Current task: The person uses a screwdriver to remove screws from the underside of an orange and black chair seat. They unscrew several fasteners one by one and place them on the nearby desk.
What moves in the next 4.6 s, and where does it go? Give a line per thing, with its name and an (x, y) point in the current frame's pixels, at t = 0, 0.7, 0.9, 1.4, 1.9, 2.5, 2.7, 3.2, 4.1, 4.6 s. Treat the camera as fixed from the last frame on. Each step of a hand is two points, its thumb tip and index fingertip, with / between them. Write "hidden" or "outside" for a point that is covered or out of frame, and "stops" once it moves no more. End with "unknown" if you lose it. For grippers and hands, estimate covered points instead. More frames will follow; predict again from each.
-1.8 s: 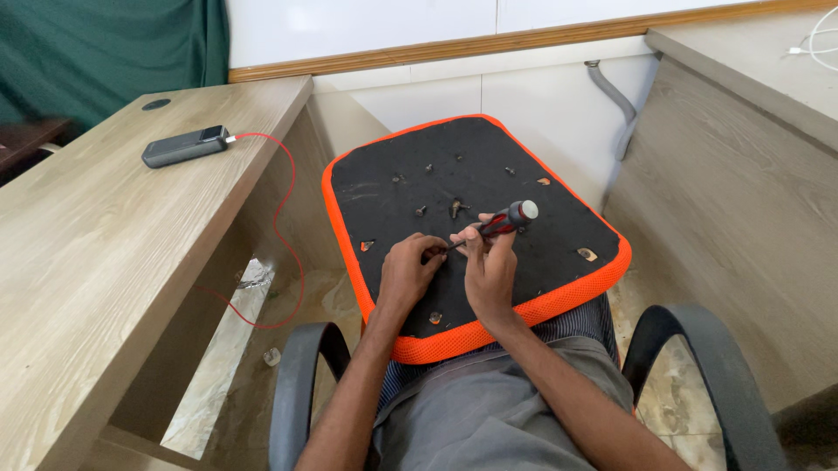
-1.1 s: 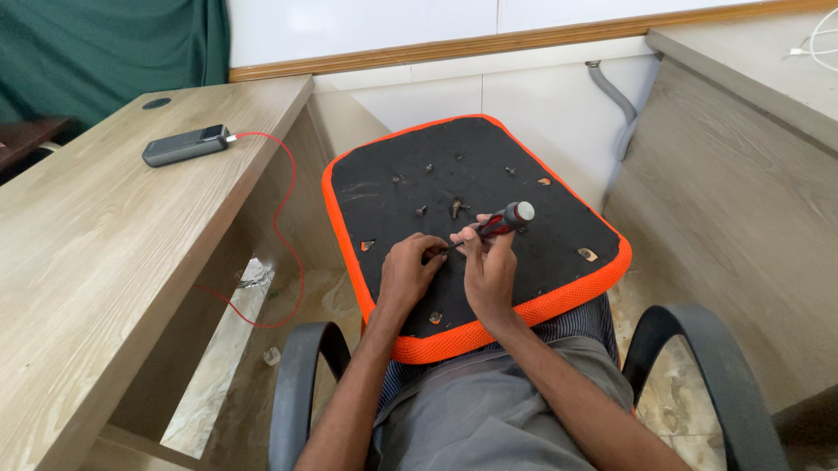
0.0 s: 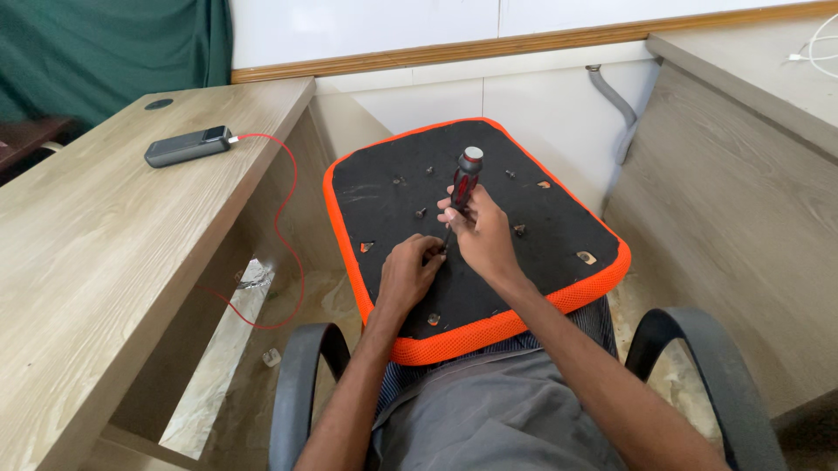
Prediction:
right hand: (449, 210)/(451, 192) (456, 207)/(466, 196) (454, 214)/(461, 202) (447, 217)/(454, 205) (448, 208)/(472, 195) (444, 204)/(456, 196) (445, 203)/(457, 194) (444, 209)/(460, 195) (440, 207)/(450, 191) (442, 212)/(450, 198)

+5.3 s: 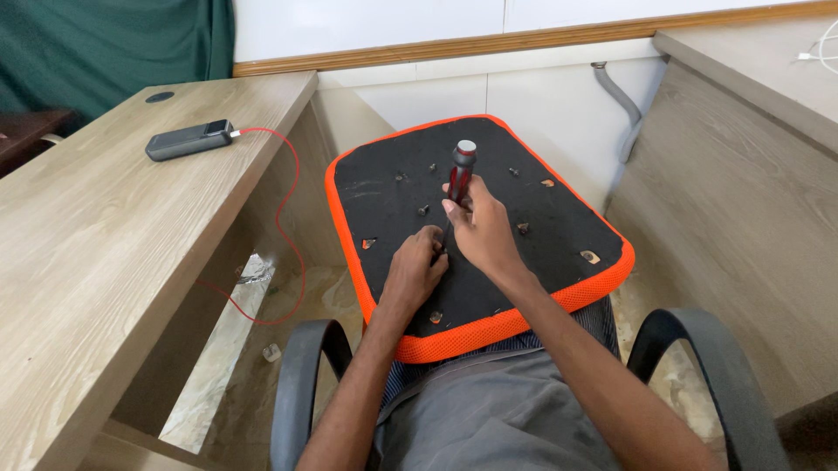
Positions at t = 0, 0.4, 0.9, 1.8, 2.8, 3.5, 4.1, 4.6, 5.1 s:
right hand: (444, 203)/(452, 188) (450, 196)/(457, 189) (439, 206)/(448, 192) (441, 206)/(457, 199) (443, 207)/(451, 190) (440, 206)/(451, 180) (443, 213)/(450, 191) (438, 214)/(450, 201) (442, 211)/(451, 205)

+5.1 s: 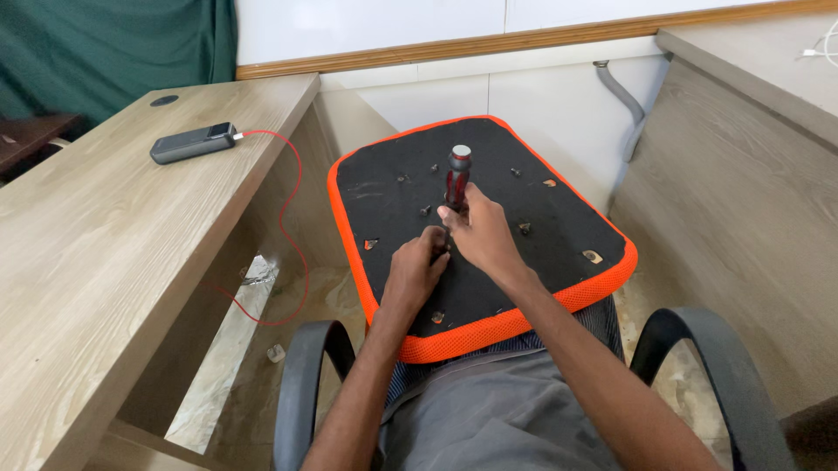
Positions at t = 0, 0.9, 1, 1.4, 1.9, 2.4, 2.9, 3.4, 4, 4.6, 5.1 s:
red and black screwdriver: (454, 191) (453, 192) (452, 194) (451, 191) (452, 191) (449, 191) (441, 194) (438, 196) (439, 195) (441, 197) (449, 191)
right hand: (442, 212)/(451, 205) (440, 212)/(443, 193) (439, 213)/(443, 198) (444, 212)/(444, 194) (438, 209)/(452, 200) (439, 216)/(451, 203) (436, 215)/(439, 205) (427, 219)/(438, 209) (429, 210)/(433, 207) (434, 213)/(430, 187) (438, 213)/(444, 197)

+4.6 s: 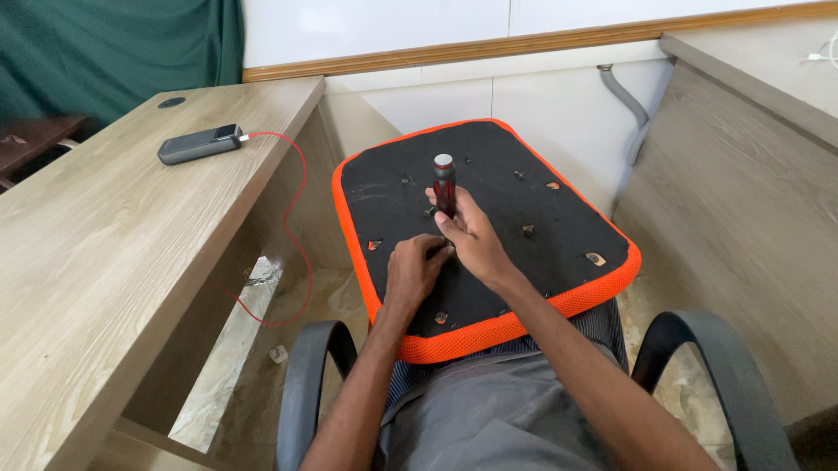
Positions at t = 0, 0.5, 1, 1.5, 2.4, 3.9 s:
red and black screwdriver: (445, 198) (452, 191) (449, 191) (445, 194) (439, 196) (576, 220)
right hand: (438, 213)/(434, 187) (442, 213)/(448, 198) (444, 214)/(439, 205) (439, 219)/(447, 208) (437, 220)/(437, 203) (558, 226)/(561, 216)

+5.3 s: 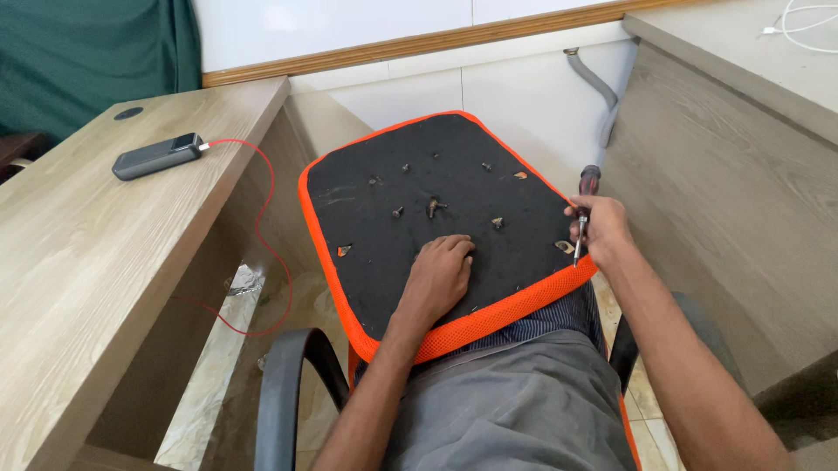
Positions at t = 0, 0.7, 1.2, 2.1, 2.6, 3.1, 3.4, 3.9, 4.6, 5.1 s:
red and black screwdriver: (584, 207) (587, 210) (574, 221) (571, 212) (571, 215) (544, 249) (543, 249) (524, 240) (518, 246) (518, 246)
orange and black chair seat: (445, 229) (446, 231) (442, 237) (449, 237) (446, 228) (419, 226) (418, 228) stops
small dark screw: (498, 221) (498, 221) (498, 221) (498, 221) (498, 221) (498, 221) (498, 221) (498, 221) (441, 250) hidden
left hand: (467, 258)/(471, 246) (438, 254)/(433, 230) (417, 257)/(415, 241) (456, 298)/(442, 272) (454, 336)/(435, 266) (374, 290)/(370, 248) (367, 250)/(380, 239) (447, 267)/(442, 239) (438, 251)/(438, 244) (445, 255)/(447, 249)
right hand: (574, 194)/(571, 200) (576, 218)/(588, 220) (557, 231)/(590, 247) (543, 216)/(575, 239) (544, 219)/(579, 242) (516, 257)/(549, 283) (516, 255)/(546, 283) (505, 248)/(529, 249) (499, 251)/(524, 254) (500, 252)/(523, 259)

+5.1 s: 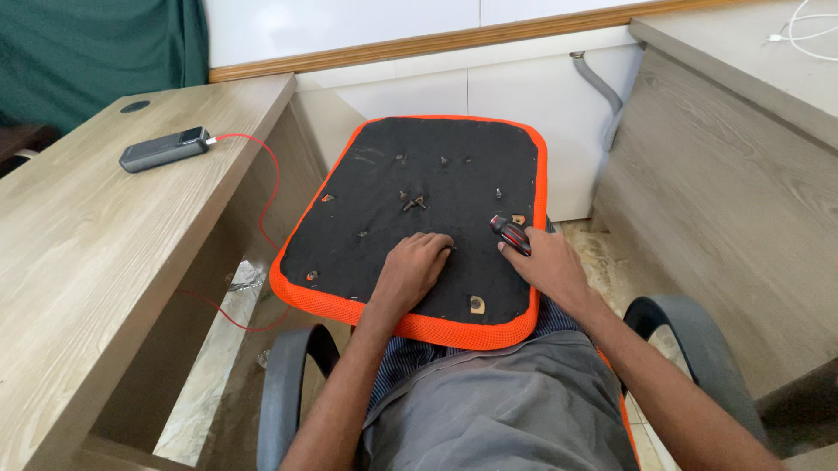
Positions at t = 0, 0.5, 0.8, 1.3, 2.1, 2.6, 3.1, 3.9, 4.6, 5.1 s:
red and black screwdriver: (521, 243) (520, 244) (520, 245) (518, 242) (493, 189) (492, 190) (495, 188) (487, 187) (475, 184) (472, 181)
left hand: (448, 251)/(451, 245) (450, 244)/(442, 234) (453, 234)/(450, 223) (440, 234)/(446, 219) (449, 247)/(450, 226) stops
right hand: (503, 249)/(525, 256) (502, 246)/(525, 251) (503, 247)/(527, 253) (503, 246)/(525, 252) (479, 186)/(476, 187) (477, 188)/(473, 189) (479, 186)/(474, 190) (471, 185)/(469, 188) (461, 188)/(460, 185) (459, 197)/(462, 178)

